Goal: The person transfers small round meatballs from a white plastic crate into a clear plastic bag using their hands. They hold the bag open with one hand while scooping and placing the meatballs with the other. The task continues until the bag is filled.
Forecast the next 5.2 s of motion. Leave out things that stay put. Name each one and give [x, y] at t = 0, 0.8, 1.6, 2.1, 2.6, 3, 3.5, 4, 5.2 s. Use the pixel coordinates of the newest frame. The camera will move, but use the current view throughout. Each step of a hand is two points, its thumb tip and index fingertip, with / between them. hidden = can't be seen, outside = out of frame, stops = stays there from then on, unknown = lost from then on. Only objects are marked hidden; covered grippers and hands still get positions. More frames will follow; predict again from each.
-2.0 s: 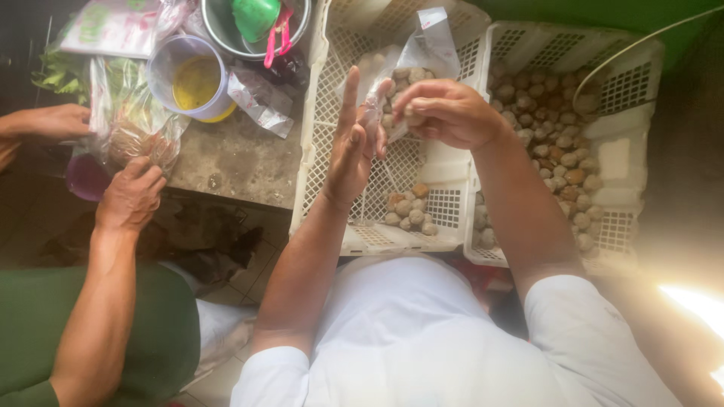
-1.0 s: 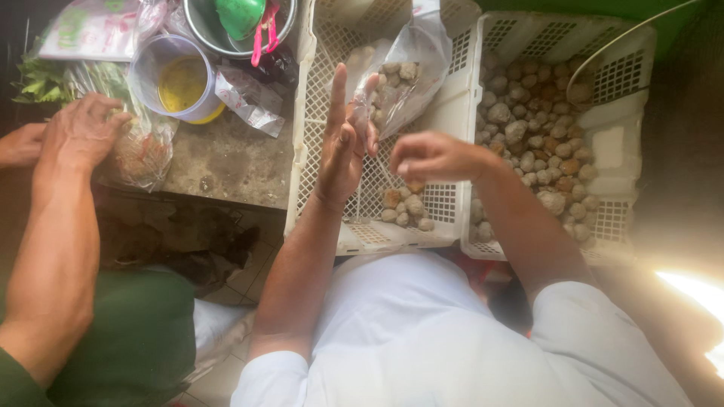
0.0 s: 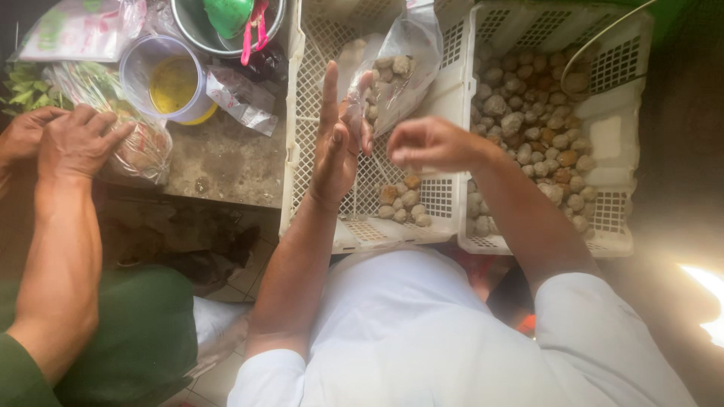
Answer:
right hand: [395, 160]/[393, 162] [401, 197]/[401, 195] [396, 169]/[394, 161] [399, 207]/[399, 206] [395, 120]/[381, 116] [387, 193]/[387, 186] [398, 218]/[395, 206] [398, 146]/[393, 123] [392, 146]/[382, 143]

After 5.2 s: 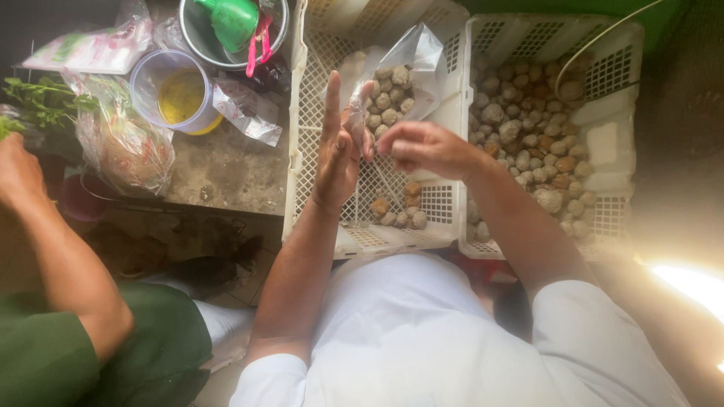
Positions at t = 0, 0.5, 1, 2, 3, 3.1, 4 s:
right hand: [392, 153]/[382, 151] [385, 210]/[387, 203] [391, 224]/[378, 218] [398, 217]/[394, 203] [412, 224]/[412, 217] [411, 222]/[410, 213] [409, 207]/[409, 201]

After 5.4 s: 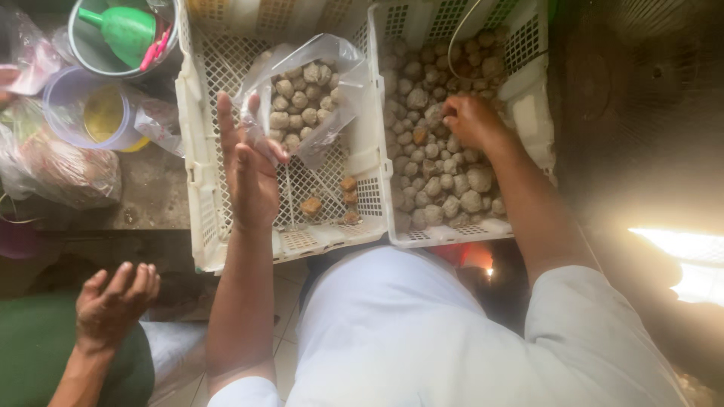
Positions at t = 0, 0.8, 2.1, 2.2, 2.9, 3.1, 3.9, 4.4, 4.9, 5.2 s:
clear plastic bag: [308, 99] [299, 100] [297, 105] [297, 103] [293, 103] [291, 97] [299, 103] [307, 99] [311, 94] [297, 101]
small round meatball: [434, 114] [339, 122] hidden hidden hidden hidden hidden hidden hidden hidden
left hand: [238, 152]/[221, 102] [236, 165]/[223, 106] [224, 164]/[212, 108] [226, 165]/[214, 109] [235, 168]/[222, 112] [232, 167]/[221, 111] [236, 168]/[222, 113] [236, 169]/[224, 110] [233, 168]/[223, 109] [239, 168]/[224, 111]
right hand: [443, 122]/[443, 114] [353, 137]/[347, 113] [344, 216]/[347, 212] [333, 222]/[333, 219] [331, 105]/[331, 93] [351, 88]/[347, 73] [392, 153]/[388, 148] [405, 117]/[406, 105] [410, 131]/[407, 128] [397, 136]/[395, 130]

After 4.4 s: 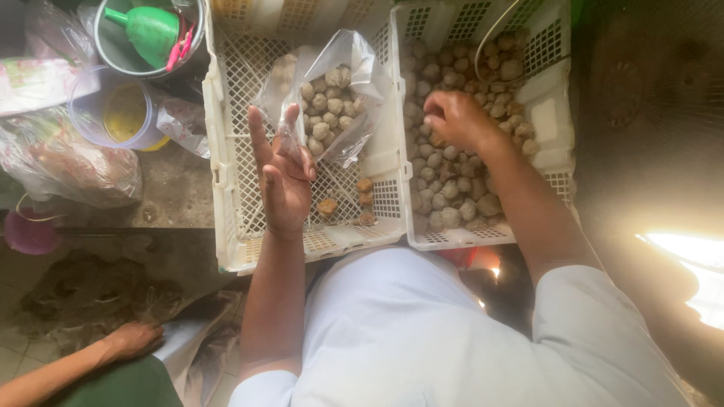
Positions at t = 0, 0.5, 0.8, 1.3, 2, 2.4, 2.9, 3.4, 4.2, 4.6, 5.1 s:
right hand: [426, 118]/[426, 106] [427, 132]/[423, 129] [417, 137]/[414, 131] [430, 117]/[428, 107] [408, 144]/[407, 133] [413, 115]/[414, 108] [434, 185]/[421, 171] [432, 149]/[433, 140] [422, 120]/[422, 110] [429, 171]/[428, 164] [397, 128]/[392, 109]

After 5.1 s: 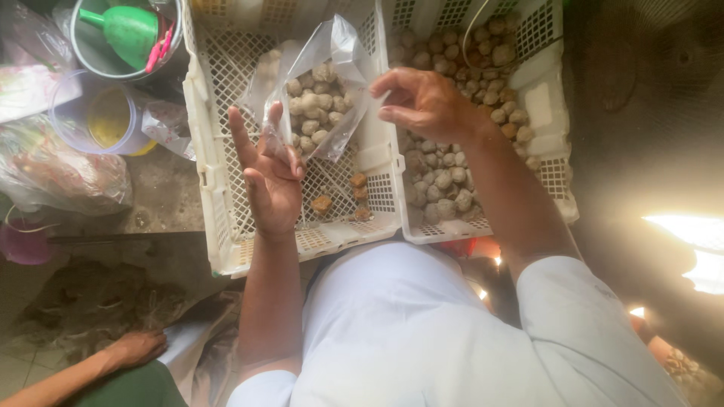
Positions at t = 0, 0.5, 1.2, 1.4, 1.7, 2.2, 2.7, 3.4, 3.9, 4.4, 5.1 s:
right hand: [384, 119]/[378, 100] [446, 142]/[436, 133] [446, 121]/[444, 106] [448, 135]/[438, 128] [429, 152]/[422, 141] [424, 114]/[422, 109] [436, 148]/[431, 138] [454, 118]/[439, 107] [442, 138]/[439, 128] [412, 73]/[410, 66] [461, 121]/[460, 120]

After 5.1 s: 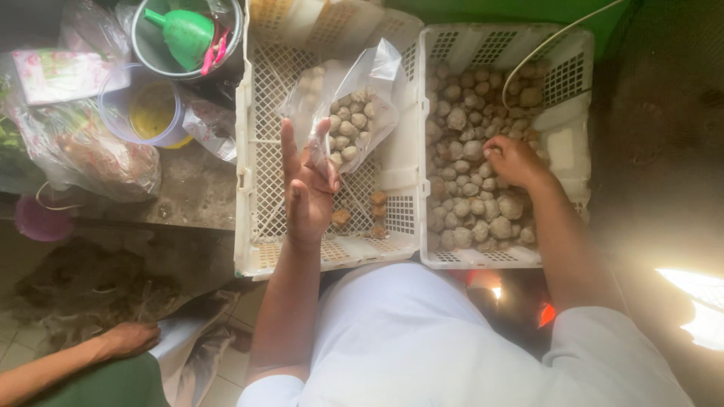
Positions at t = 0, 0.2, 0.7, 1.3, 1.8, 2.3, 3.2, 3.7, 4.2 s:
clear plastic bag: [358, 113] [363, 117] [376, 110] [369, 114] [371, 126] [367, 118] outside outside [72, 210]
small round meatball: [493, 151] [459, 164] hidden hidden hidden hidden hidden hidden hidden
left hand: [293, 183]/[284, 122] [300, 183]/[291, 121] [293, 186]/[284, 124] [305, 185]/[294, 122] [324, 156]/[303, 112] [367, 140]/[351, 107] outside outside [5, 358]/[20, 260]
right hand: [484, 154]/[483, 153] [443, 168]/[438, 164] [462, 91]/[465, 82] [420, 148]/[415, 132] [413, 136]/[410, 113] [411, 109]/[415, 105] unknown

